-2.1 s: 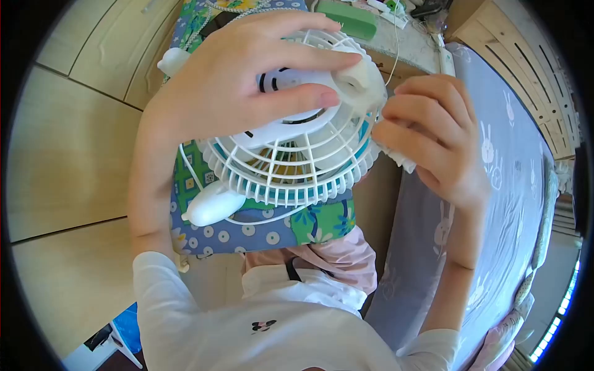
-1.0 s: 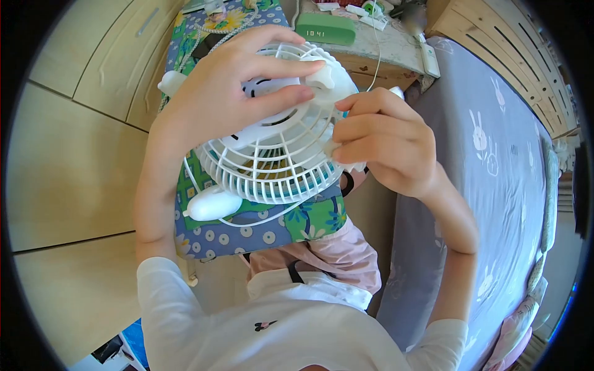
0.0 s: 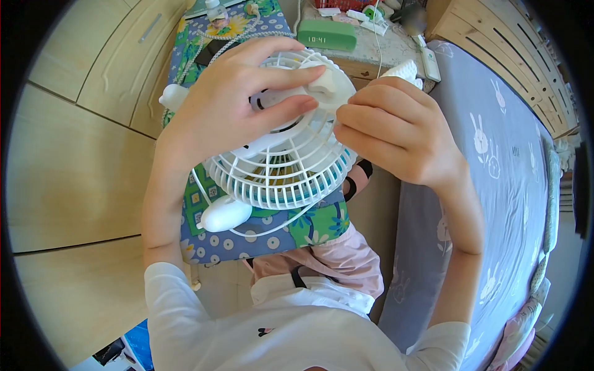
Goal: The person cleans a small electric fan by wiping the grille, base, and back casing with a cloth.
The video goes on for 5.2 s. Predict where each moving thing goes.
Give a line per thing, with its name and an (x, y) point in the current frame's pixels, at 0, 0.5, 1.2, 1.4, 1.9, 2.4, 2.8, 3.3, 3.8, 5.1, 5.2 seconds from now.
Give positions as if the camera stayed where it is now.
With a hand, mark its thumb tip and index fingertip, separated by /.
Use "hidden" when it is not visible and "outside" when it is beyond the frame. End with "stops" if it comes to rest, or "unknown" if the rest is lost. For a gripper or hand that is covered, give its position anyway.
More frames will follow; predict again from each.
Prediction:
white cleaning cloth: (401, 74) (404, 71) (401, 70) (400, 69) (393, 66) (404, 115) (418, 89) (418, 100) (416, 109) (358, 155) (351, 165)
left hand: (293, 103)/(314, 73) (296, 103)/(318, 75) (295, 98)/(309, 72) (293, 97)/(311, 71) (299, 99)/(316, 74) (294, 112)/(316, 80) (289, 119)/(319, 90) (293, 120)/(319, 92) (295, 115)/(320, 86) (294, 127)/(314, 94) (293, 126)/(315, 94)
right hand: (361, 144)/(354, 131) (366, 138)/(352, 120) (376, 121)/(354, 114) (350, 135)/(338, 119) (351, 138)/(336, 121) (389, 109)/(390, 100) (367, 145)/(363, 126) (362, 137)/(354, 115) (359, 150)/(352, 133) (364, 148)/(352, 129) (350, 160)/(344, 143)

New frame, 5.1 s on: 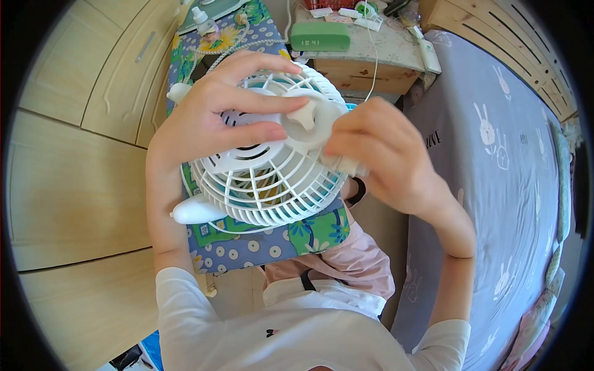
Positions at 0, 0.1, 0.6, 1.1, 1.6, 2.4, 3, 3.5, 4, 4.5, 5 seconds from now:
small white electric fan: (267, 147) (267, 147) (267, 145) (272, 143) (272, 140) (263, 137) (257, 141) (265, 144) (274, 140) (282, 138) (277, 141)
white cleaning cloth: (345, 165) (339, 176) (331, 179) (391, 143) (379, 151) (366, 123) (349, 27) (384, 48) (363, 142) (372, 132) (368, 155)
left hand: (278, 143)/(297, 106) (277, 142)/(297, 106) (277, 142)/(297, 105) (275, 140)/(295, 103) (268, 128)/(287, 95) (256, 118)/(261, 71) (258, 115)/(269, 73) (276, 108)/(283, 73) (287, 109)/(288, 75) (276, 104)/(289, 72) (274, 106)/(295, 71)
right hand: (352, 156)/(335, 141) (339, 170)/(328, 155) (333, 175)/(324, 157) (383, 123)/(383, 104) (369, 137)/(363, 116) (366, 119)/(348, 102) (338, 130)/(314, 115) (360, 142)/(344, 125) (369, 143)/(347, 139) (373, 128)/(360, 113) (374, 153)/(352, 140)

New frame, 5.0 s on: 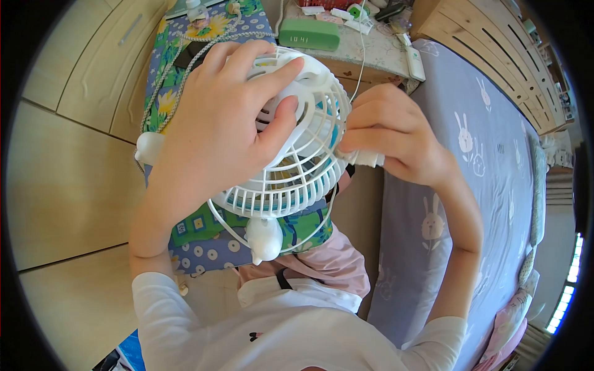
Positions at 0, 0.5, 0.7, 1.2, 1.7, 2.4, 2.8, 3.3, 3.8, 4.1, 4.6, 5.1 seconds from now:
small white electric fan: (271, 137) (265, 137) (264, 138) (264, 139) (259, 141) (262, 141) (264, 140) (260, 140) (258, 141) (259, 138) (249, 142) (244, 142)
white cleaning cloth: (362, 158) (360, 159) (366, 156) (357, 157) (356, 169) (354, 165) (355, 172) (344, 130) (349, 115) (410, 91) (351, 144) (293, 166)
left hand: (271, 100)/(298, 65) (274, 108)/(300, 69) (275, 105)/(298, 66) (272, 101)/(297, 66) (284, 103)/(307, 63) (279, 112)/(294, 69) (272, 112)/(295, 71) (274, 112)/(288, 71) (281, 110)/(288, 69) (280, 112)/(290, 69) (266, 100)/(295, 88) (270, 105)/(295, 90)
right hand: (366, 156)/(349, 141) (365, 163)/(349, 141) (370, 151)/(356, 132) (361, 158)/(348, 138) (359, 163)/(342, 141) (372, 172)/(346, 151) (367, 166)/(349, 150) (372, 153)/(352, 137) (367, 139)/(357, 127) (426, 99)/(416, 81) (351, 144)/(327, 114) (308, 169)/(284, 157)

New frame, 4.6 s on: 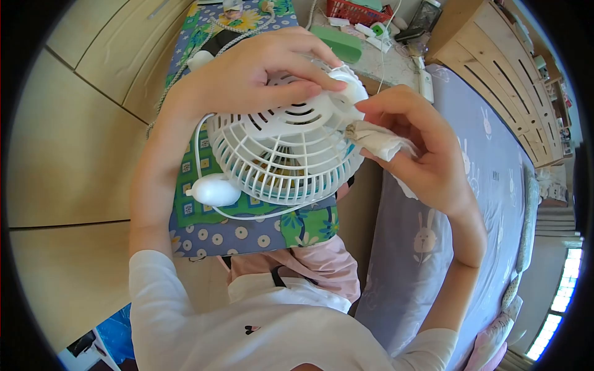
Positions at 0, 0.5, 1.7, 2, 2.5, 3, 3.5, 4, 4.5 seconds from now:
white cleaning cloth: (381, 144) (328, 156) hidden hidden (389, 121) (353, 133) (344, 139) (335, 145) (326, 151)
left hand: (310, 94)/(335, 89) (312, 99)/(336, 91) (322, 102)/(327, 95) (314, 101)/(342, 94) (314, 103)/(342, 95) (317, 99)/(333, 89) (312, 98)/(332, 87) (310, 103)/(335, 92) (316, 98)/(333, 85)
right hand: (379, 145)/(365, 115) (339, 161)/(324, 145) (340, 166)/(325, 154) (354, 167)/(350, 159) (406, 122)/(392, 112) (363, 138)/(344, 124) (358, 150)/(334, 136) (352, 157)/(347, 146) (340, 156)/(316, 135)

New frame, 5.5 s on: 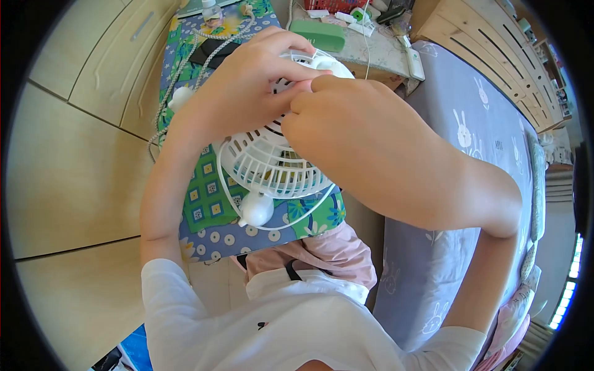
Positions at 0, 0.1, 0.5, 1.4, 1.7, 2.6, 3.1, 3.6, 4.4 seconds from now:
white cleaning cloth: (326, 151) (327, 153) (332, 158) (340, 168) (327, 163) (327, 154) (327, 150) (383, 128) (330, 174)
left hand: (307, 88)/(327, 78) (299, 90)/(321, 76) (290, 81)/(310, 67) (302, 85)/(320, 64) (299, 87)/(319, 67) (309, 87)/(327, 70) (306, 84)/(323, 65) (298, 81)/(315, 61) (303, 79)/(321, 63)
right hand: (333, 146)/(319, 129) (339, 147)/(328, 139) (342, 157)/(329, 140) (353, 168)/(340, 152) (351, 174)/(350, 160) (355, 157)/(343, 145) (343, 146)/(330, 142) (375, 123)/(377, 104) (347, 171)/(343, 159)

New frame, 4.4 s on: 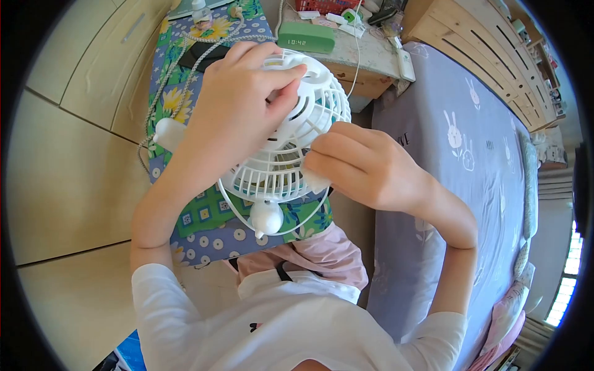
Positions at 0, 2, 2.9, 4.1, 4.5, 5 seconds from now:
small white electric fan: (278, 128) (256, 127) stops
white cleaning cloth: (315, 180) (423, 197) (383, 210) (382, 217) (383, 230) (379, 228)
left hand: (289, 84)/(307, 68) (271, 341)/(289, 333) (377, 214)/(375, 204) (376, 218)/(375, 205) (371, 225)/(379, 216) (370, 234)/(377, 219)
right hand: (332, 177)/(327, 165) (435, 182)/(404, 156) (386, 214)/(388, 203) (397, 211)/(403, 202) (392, 227)/(395, 220) (388, 236)/(385, 220)

